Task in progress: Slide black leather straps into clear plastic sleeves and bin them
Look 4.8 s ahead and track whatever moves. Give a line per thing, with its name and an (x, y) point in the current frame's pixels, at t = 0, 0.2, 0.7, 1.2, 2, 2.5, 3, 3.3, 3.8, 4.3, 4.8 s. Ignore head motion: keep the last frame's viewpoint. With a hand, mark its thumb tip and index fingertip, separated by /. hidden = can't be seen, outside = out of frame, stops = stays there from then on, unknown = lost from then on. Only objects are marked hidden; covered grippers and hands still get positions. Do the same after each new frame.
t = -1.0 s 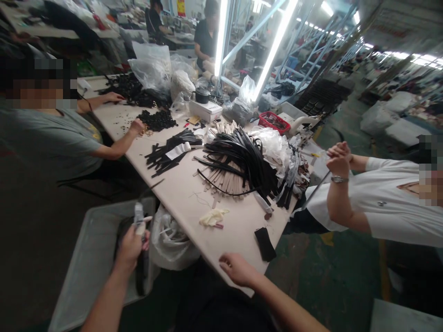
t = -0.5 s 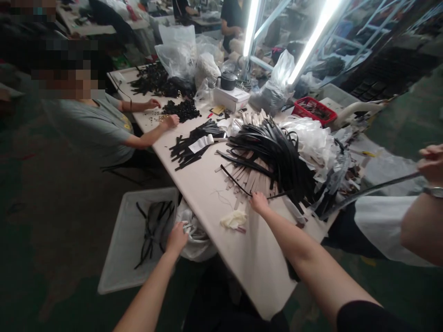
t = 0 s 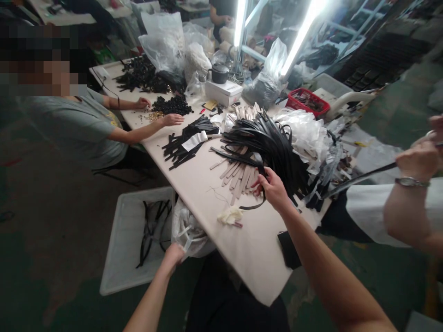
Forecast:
black leather strap: (264, 189) (309, 221) (309, 264) (297, 252) (286, 268) (288, 271) (287, 270) (273, 270) (276, 291) (274, 287) (261, 299)
clear plastic sleeve: (187, 242) (187, 251) (268, 226) (253, 222) (253, 208) (256, 211) (256, 214) (246, 217) (243, 219) (250, 223) (234, 240)
left hand: (190, 248)/(186, 251) (193, 258)/(191, 260) (277, 226)/(269, 216) (262, 225)/(259, 224) (258, 205)/(260, 205) (258, 208)/(262, 207) (266, 232)/(267, 230) (252, 221)/(260, 226) (257, 240)/(268, 242) (259, 241)/(265, 247) (236, 243)/(242, 244)
right hand: (259, 175)/(257, 173) (305, 195)/(297, 200) (271, 250)/(265, 254) (294, 255)/(275, 252) (275, 260)/(263, 266) (276, 259)/(264, 266) (268, 250)/(262, 259) (261, 256)/(255, 266) (257, 267)/(252, 274) (257, 261)/(255, 274) (251, 285)/(248, 298)

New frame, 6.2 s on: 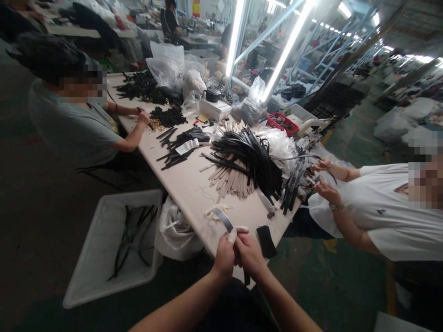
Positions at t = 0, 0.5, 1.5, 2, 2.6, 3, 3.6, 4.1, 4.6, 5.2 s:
black leather strap: (235, 242) (239, 240) (235, 229) (235, 225) (240, 221) (238, 224) (235, 196) hidden hidden hidden
clear plastic sleeve: (223, 218) (228, 219) (233, 209) (234, 217) (240, 221) (240, 231) (229, 217) hidden hidden hidden
left hand: (233, 227)/(241, 228) (238, 226)/(242, 228) (236, 199)/(241, 203) (232, 196)/(239, 197) (238, 201)/(243, 201) (242, 209)/(244, 212) (236, 208)/(238, 211) unknown
right hand: (233, 236)/(233, 250) (239, 240)/(237, 252) (237, 225)/(234, 232) (237, 226)/(232, 234) (238, 221)/(234, 229) (246, 211)/(241, 208) (247, 157)/(238, 166) (235, 186)/(234, 180) (246, 174)/(247, 172) (244, 160)/(242, 156)

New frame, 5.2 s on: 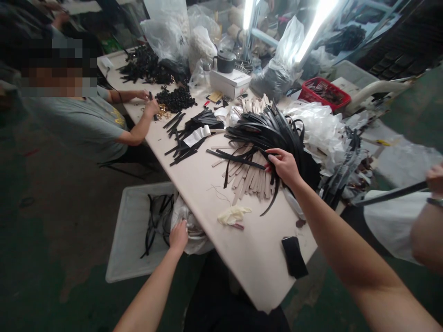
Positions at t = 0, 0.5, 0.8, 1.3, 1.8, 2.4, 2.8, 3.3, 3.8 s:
black leather strap: (276, 175) (220, 203) (220, 203) (220, 203) (220, 203) (220, 203) (220, 203) (231, 210) (259, 226)
clear plastic sleeve: (183, 219) (186, 246) (214, 265) (222, 204) (235, 188) (233, 212) (232, 222) (222, 228) (248, 214)
left hand: (185, 229)/(187, 224) (184, 251)/(189, 252) (210, 277)/(210, 294) (193, 248)/(191, 256) (206, 187)/(205, 188) (236, 227)/(235, 226) (232, 236)/(233, 238) (221, 231)/(222, 229) (249, 216)/(250, 216)
right hand: (270, 159)/(267, 153) (238, 241)/(238, 238) (223, 252)/(222, 236) (263, 163)/(260, 152) (240, 194)/(240, 196) (231, 203)/(231, 206) (233, 209)/(231, 211) (237, 219)/(235, 216) (295, 284)/(283, 269)

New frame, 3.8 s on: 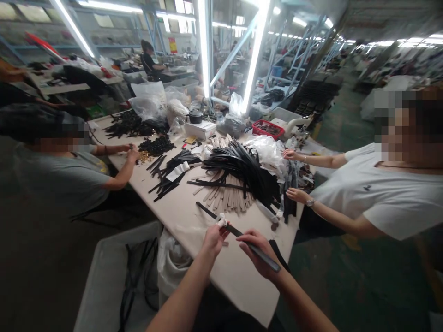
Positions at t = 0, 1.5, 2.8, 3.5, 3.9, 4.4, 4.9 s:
black leather strap: (237, 233) (233, 251) (252, 270) (254, 272) (264, 267) (267, 269) (269, 264)
clear plastic sleeve: (222, 220) (220, 228) (225, 238) (223, 261) (220, 271) (226, 250) (235, 249)
clear plastic strip: hidden hidden hidden hidden hidden (205, 242) (201, 224)
left hand: (224, 222)/(224, 222) (226, 233)/(227, 231) (237, 244)/(249, 257) (246, 265)/(254, 255) (239, 270)/(240, 255) (202, 239)/(200, 235) (191, 224)/(188, 220)
right hand: (244, 244)/(239, 240) (234, 254)/(231, 266) (249, 275)/(246, 288) (249, 278)/(241, 260) (253, 264)/(250, 261) (257, 263)/(254, 264) (260, 259)/(259, 261)

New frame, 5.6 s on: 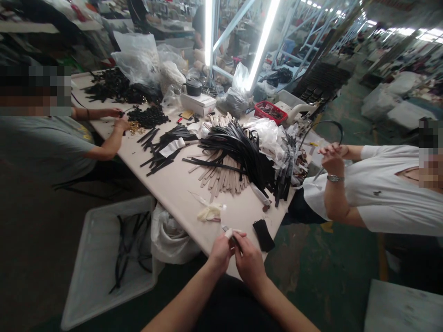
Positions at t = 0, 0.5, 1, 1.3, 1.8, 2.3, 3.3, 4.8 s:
black leather strap: (238, 247) (238, 248) (237, 252) (235, 256) (227, 240) (230, 244) (230, 250) (226, 240)
clear plastic sleeve: (226, 230) (227, 226) (226, 234) (218, 227) (210, 213) (216, 219) (220, 230) (216, 221)
left hand: (234, 232)/(239, 233) (233, 232)/(238, 236) (236, 238)/(241, 241) (232, 238)/(238, 241) (226, 231)/(233, 233) (229, 231)/(233, 236) (225, 228)/(226, 228) (216, 212)/(217, 211)
right hand: (236, 247)/(234, 234) (235, 246)/(234, 257) (236, 249)/(238, 262) (235, 254)/(234, 265) (229, 242)/(230, 256) (226, 240)/(227, 251) (229, 248)/(227, 259) (231, 248)/(231, 248)

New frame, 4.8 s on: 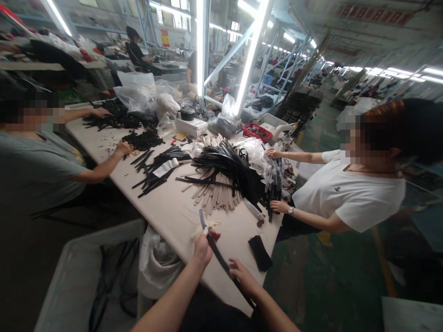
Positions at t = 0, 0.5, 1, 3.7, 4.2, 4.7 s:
black leather strap: (221, 259) (218, 241) (229, 242) hidden hidden hidden
clear plastic sleeve: (210, 239) (216, 234) (228, 238) hidden hidden hidden
black leather strap: hidden hidden hidden (219, 186) (230, 222) (246, 230)
clear plastic sleeve: hidden hidden hidden (149, 251) (170, 228) (198, 199)
left hand: (210, 229)/(211, 228) (209, 203)/(214, 206) (218, 209)/(224, 209) (159, 247)/(155, 247) unknown
right hand: (227, 267)/(227, 268) (220, 242)/(216, 248) (225, 231)/(221, 239) (216, 176)/(216, 177) (228, 221)/(228, 218) (250, 220)/(243, 224)

